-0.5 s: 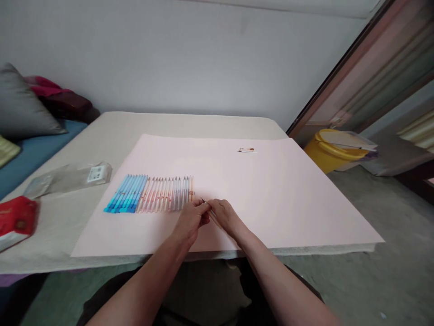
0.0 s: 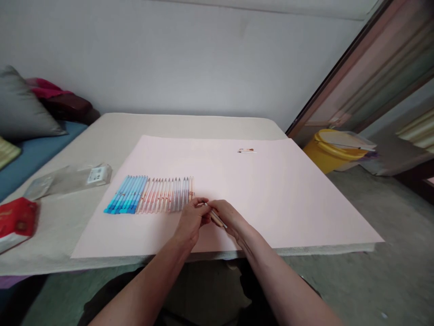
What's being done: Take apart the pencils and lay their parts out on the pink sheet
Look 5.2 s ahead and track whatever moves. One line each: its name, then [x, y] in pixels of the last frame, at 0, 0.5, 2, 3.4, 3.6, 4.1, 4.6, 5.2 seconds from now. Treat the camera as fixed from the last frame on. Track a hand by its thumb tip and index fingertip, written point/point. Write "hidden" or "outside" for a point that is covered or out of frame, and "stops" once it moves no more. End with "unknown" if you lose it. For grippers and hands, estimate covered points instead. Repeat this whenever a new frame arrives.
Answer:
peach pencil with brown end (barrel, refill and tip): [215, 217] [208, 205] [228, 182] [215, 188] [209, 190] [210, 189] [208, 185] [206, 184]
left hand: [213, 204]/[209, 202] [205, 198]/[200, 196] [204, 183]/[200, 182] [209, 184]/[209, 186] [206, 184]/[206, 188] [204, 183]/[203, 186] [202, 180]/[200, 182] [201, 179]/[199, 182]
right hand: [209, 206]/[207, 211] [213, 194]/[208, 200] [236, 182]/[236, 179] [221, 188]/[222, 186] [215, 189]/[217, 187] [226, 181]/[220, 185] [228, 185]/[232, 180] [233, 184]/[236, 184]

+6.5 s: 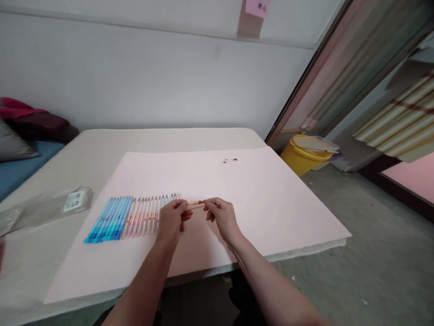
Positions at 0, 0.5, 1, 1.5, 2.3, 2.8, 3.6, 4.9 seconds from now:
peach pencil with brown end (barrel, refill and tip): [195, 205] [195, 203] [197, 206] [199, 205] [229, 180] [237, 165] [236, 164] [234, 166]
left hand: [189, 201]/[188, 202] [187, 201]/[187, 202] [192, 201]/[191, 203] [192, 200]/[194, 202] [195, 201]/[195, 202] [200, 201]/[199, 202] [203, 203]/[201, 203] [198, 201]/[198, 202]
right hand: [207, 202]/[205, 205] [215, 198]/[215, 204] [206, 203]/[208, 200] [208, 202]/[210, 199] [237, 179]/[239, 178] [245, 159]/[243, 161] [240, 160]/[240, 161] [248, 160]/[248, 161]

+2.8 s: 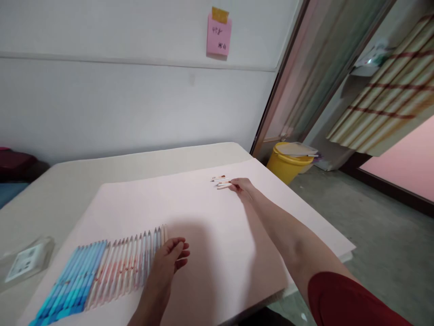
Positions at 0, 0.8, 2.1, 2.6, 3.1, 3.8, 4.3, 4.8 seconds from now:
peach pencil with brown end (barrel, refill and tip): [166, 233] [166, 233] [166, 233] [166, 233] [166, 233] [178, 248] [157, 263] [166, 262]
left hand: [184, 241]/[184, 240] [188, 241]/[187, 241] [181, 242]/[183, 241] [147, 245]/[150, 241] [119, 256]/[125, 251] [136, 254]/[140, 250] [139, 252]/[143, 251] [157, 256]/[161, 250]
right hand: [232, 177]/[231, 180] [227, 178]/[228, 180] [235, 179]/[235, 179] [191, 233]/[189, 228] [166, 285]/[163, 276] [187, 271]/[180, 263] [166, 291]/[166, 281] [164, 273]/[162, 290]

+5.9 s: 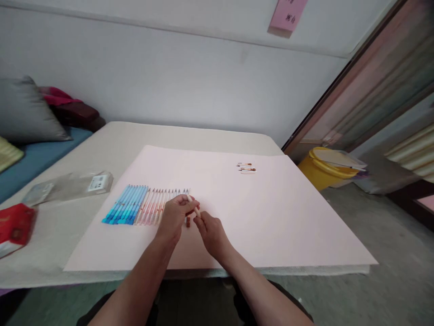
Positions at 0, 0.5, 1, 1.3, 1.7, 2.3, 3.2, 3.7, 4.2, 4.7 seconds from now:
peach pencil with brown end (barrel, refill and tip): [197, 213] [199, 212] [195, 211] [195, 212] [197, 212] [201, 214] [210, 212] stops
left hand: [198, 201]/[195, 202] [198, 201]/[196, 201] [188, 196]/[187, 200] [177, 192]/[175, 195] [175, 194]/[175, 195] [194, 200]/[192, 203] [185, 199]/[185, 200] [206, 212]/[203, 212] [202, 210]/[199, 210] [197, 206]/[194, 206]
right hand: [197, 217]/[197, 225] [198, 217]/[199, 225] [199, 217]/[200, 227] [200, 218]/[203, 229] [203, 217]/[206, 229] [204, 217]/[205, 221] [212, 214]/[210, 218] [209, 215]/[206, 222] [209, 220]/[205, 224] [214, 209]/[210, 208]

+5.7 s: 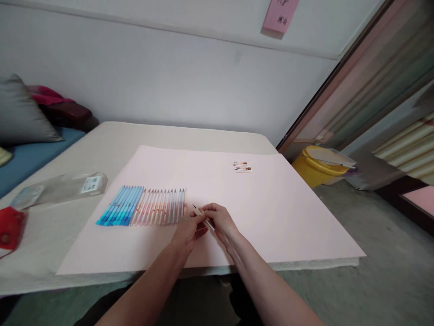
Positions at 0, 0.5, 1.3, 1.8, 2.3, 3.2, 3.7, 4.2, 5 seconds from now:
peach pencil with brown end (barrel, refill and tip): [205, 220] [201, 216] [194, 206] [237, 186] [247, 174] [246, 172] hidden hidden [242, 174]
left hand: [208, 214]/[206, 213] [202, 209]/[199, 208] [201, 203]/[199, 204] [194, 199]/[193, 199] [200, 198]/[199, 197] [202, 200]/[200, 198] [198, 200]/[196, 198] stops
right hand: [204, 213]/[203, 211] [202, 209]/[199, 206] [201, 207]/[203, 204] [241, 186]/[244, 184] [251, 174]/[253, 172] [250, 172]/[250, 170] unknown

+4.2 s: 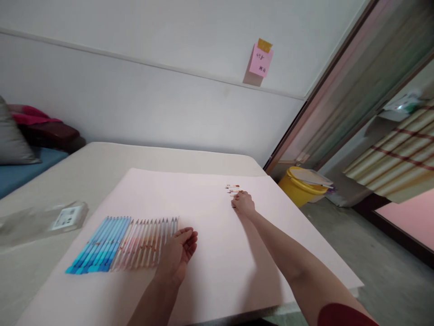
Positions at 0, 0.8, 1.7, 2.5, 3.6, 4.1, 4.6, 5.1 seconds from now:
peach pencil with brown end (barrel, refill and tip): hidden [236, 199] [236, 199] hidden [244, 198] stops
left hand: [193, 233]/[191, 229] [192, 232]/[191, 229] [192, 232]/[191, 228] [193, 233]/[192, 229] [235, 199]/[236, 198] [228, 197]/[231, 198] [227, 196]/[230, 197] [235, 198]/[235, 199]

